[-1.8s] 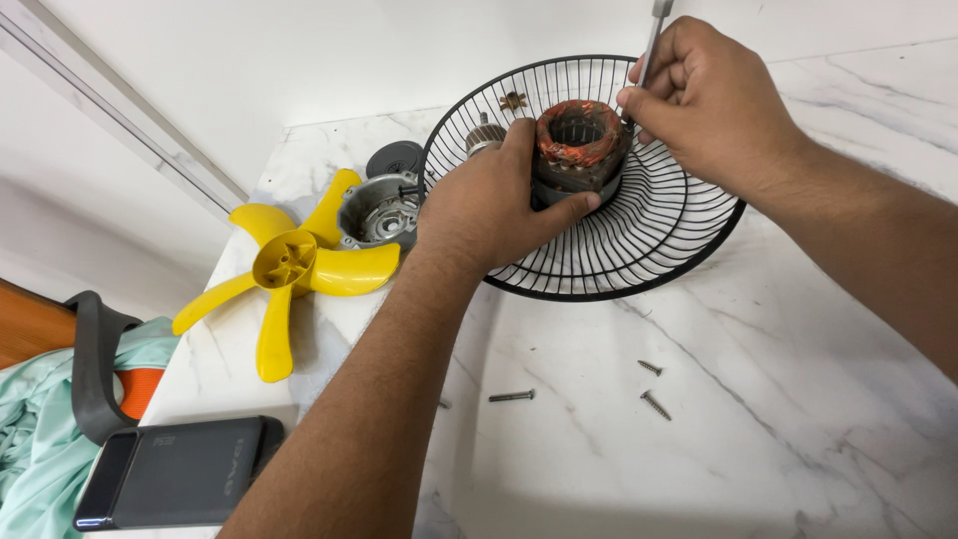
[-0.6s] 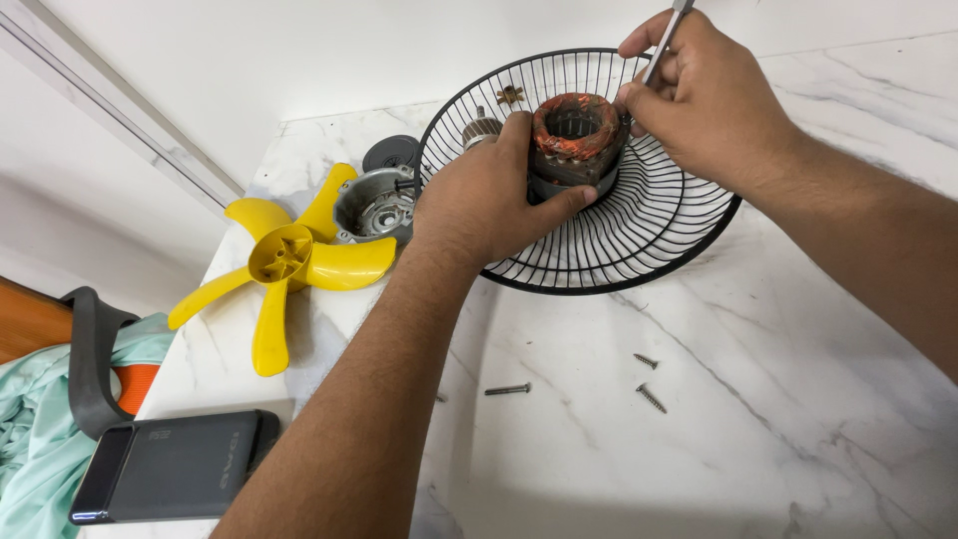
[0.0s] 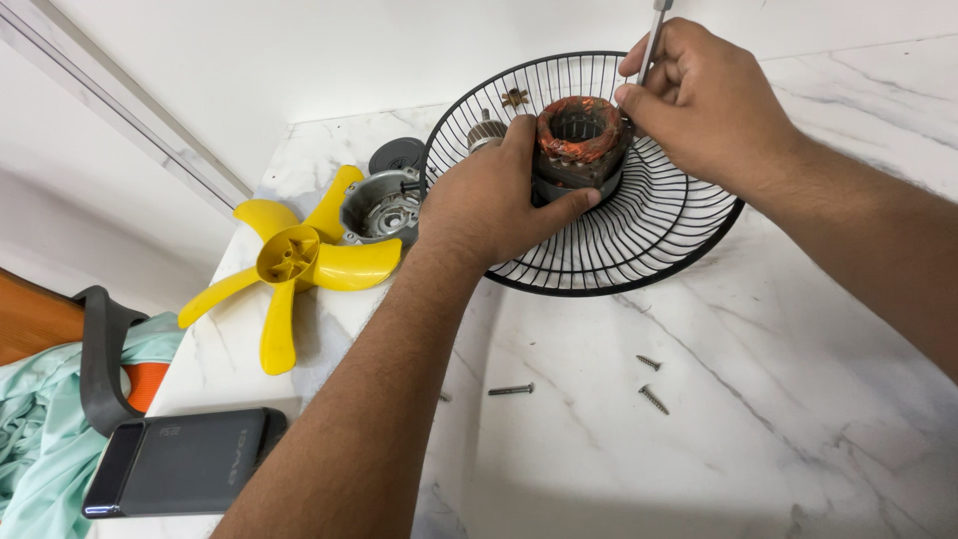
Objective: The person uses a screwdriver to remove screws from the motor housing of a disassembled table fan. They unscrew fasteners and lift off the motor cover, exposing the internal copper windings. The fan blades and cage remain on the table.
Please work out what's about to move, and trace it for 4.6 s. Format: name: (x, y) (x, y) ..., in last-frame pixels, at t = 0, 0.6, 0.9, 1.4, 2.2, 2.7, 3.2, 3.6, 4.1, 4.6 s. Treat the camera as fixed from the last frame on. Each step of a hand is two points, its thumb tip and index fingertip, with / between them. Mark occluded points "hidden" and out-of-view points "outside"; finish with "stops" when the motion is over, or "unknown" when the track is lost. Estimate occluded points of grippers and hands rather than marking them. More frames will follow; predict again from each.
screwdriver with black and orange handle: (656, 30) (654, 42) (665, 38) (668, 32) (659, 37) (668, 36) (686, 36) (663, 36) (652, 35) (660, 41)
right hand: (633, 92)/(639, 72) (631, 97)/(638, 75) (635, 95)/(637, 80) (640, 96)/(643, 73) (640, 88)/(648, 54) (635, 87)/(647, 56) (646, 91)/(656, 42) (634, 90)/(640, 55) (638, 89)/(644, 62) (639, 79)/(652, 54)

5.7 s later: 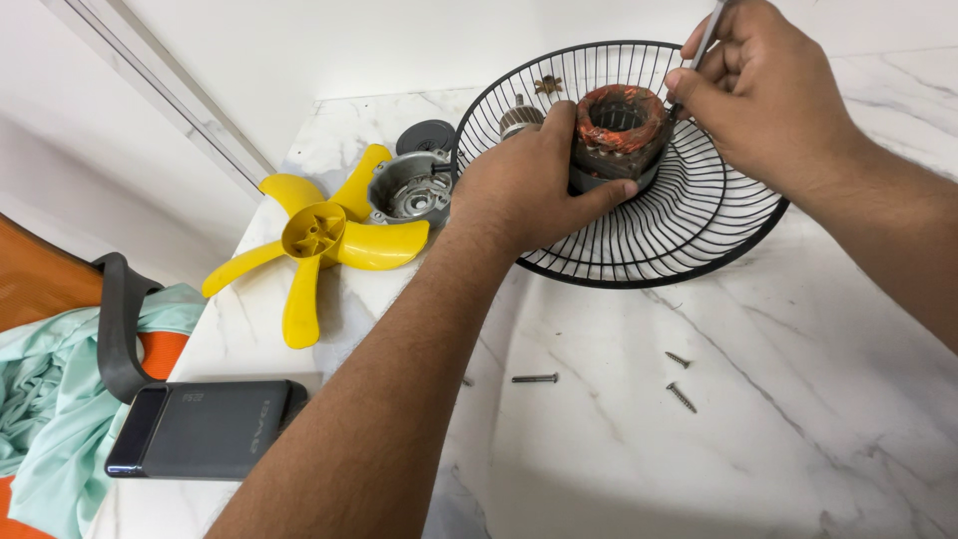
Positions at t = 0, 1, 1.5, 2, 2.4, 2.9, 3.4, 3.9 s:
screwdriver with black and orange handle: (711, 27) (707, 27) (739, 28) (728, 30) (713, 24) (717, 20) (714, 22) (710, 28)
right hand: (678, 74)/(694, 51) (681, 78)/(702, 40) (703, 56)/(696, 37) (683, 87)/(697, 46) (681, 88)/(688, 62) (676, 87)/(693, 70) (683, 81)/(692, 61) (683, 78)/(699, 58)

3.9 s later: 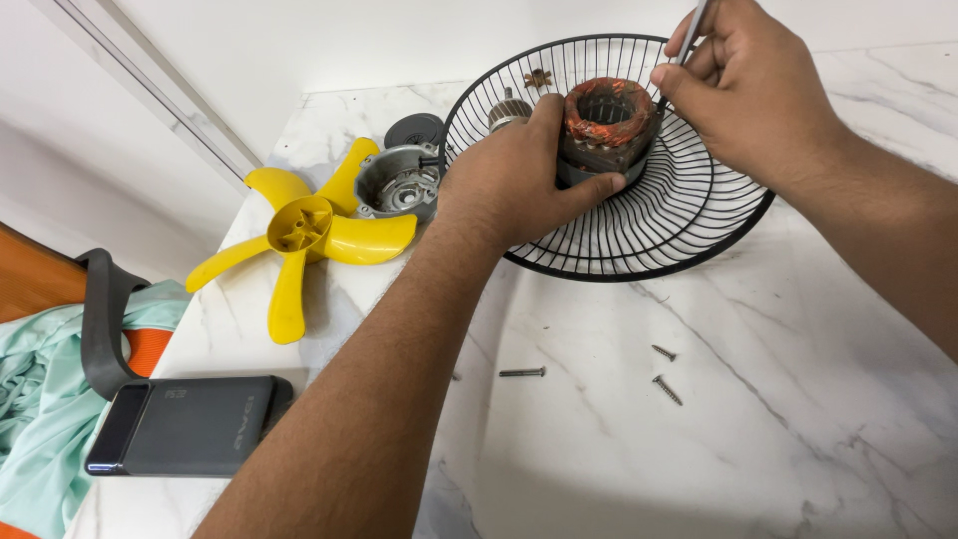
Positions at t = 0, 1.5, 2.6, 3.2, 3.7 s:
screwdriver with black and orange handle: (696, 24) (718, 15) (710, 22) (701, 23) (694, 28)
right hand: (670, 74)/(685, 54) (673, 87)/(677, 53) (673, 81)/(675, 62) (679, 69)/(676, 63) (690, 56)/(667, 58)

